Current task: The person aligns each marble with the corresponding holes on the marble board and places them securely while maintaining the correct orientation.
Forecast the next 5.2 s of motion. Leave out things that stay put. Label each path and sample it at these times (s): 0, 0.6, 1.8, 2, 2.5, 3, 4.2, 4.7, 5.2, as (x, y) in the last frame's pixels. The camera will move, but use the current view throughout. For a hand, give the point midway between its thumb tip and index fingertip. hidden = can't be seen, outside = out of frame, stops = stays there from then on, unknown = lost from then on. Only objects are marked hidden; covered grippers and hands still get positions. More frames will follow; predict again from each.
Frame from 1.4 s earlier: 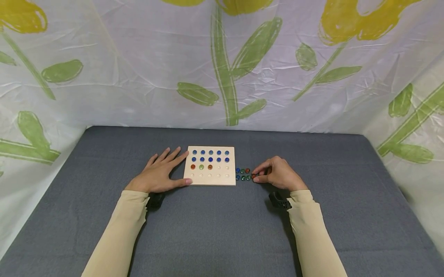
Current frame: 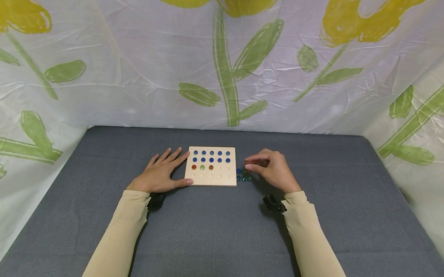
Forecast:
red-amber glass marble: (246, 162) (238, 164) (221, 165) stops
right hand: (241, 165) (232, 165) (217, 166) (217, 166) (216, 167) (215, 168) (216, 168) (217, 166) (224, 165)

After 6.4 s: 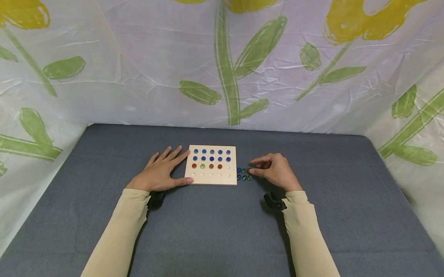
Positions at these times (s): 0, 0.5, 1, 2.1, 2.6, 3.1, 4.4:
amber glass marble: (249, 171) (249, 170) (249, 168) (245, 163) (233, 165) (230, 165) (228, 166)
right hand: (246, 168) (245, 170) (244, 170) (240, 165) (228, 166) (225, 167) (224, 167)

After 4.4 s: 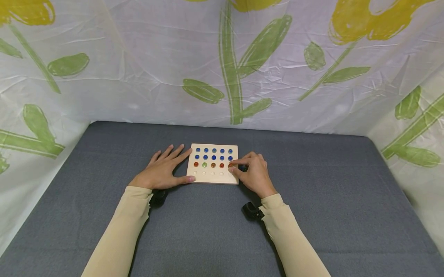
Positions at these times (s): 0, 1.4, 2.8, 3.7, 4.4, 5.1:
right hand: (226, 166) (238, 163) (248, 174) (247, 174) (247, 172) (243, 171)

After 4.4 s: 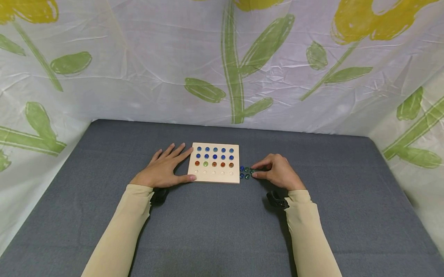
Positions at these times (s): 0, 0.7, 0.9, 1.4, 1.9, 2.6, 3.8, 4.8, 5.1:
green glass marble: (253, 171) (249, 169) (244, 170) (227, 168) (211, 170) (199, 171) stops
right hand: (248, 172) (244, 171) (239, 171) (222, 169) (206, 170) (194, 171) (192, 170) (207, 171) (219, 167)

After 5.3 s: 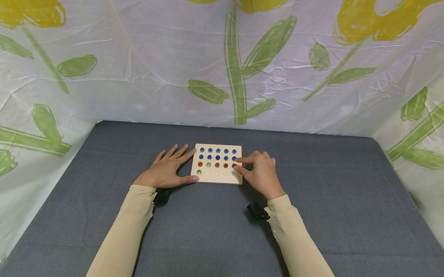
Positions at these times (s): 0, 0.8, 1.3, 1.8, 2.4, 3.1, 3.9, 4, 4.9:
green glass marble: (249, 170) (249, 170) (249, 169) (248, 168) (249, 169) (250, 165) (234, 167) (232, 167) (223, 168)
right hand: (230, 165) (247, 167) (246, 168) (245, 169) (245, 169) (245, 167) (229, 167) (228, 167) (218, 169)

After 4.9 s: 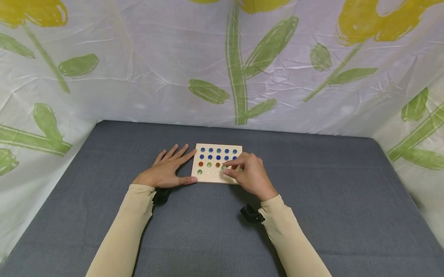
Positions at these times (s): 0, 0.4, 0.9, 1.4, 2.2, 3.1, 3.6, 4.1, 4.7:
green glass marble: (224, 168) (213, 167) (209, 172) stops
right hand: (218, 169) (208, 169) (204, 172) (204, 171) (219, 164) (247, 170) (247, 174) stops

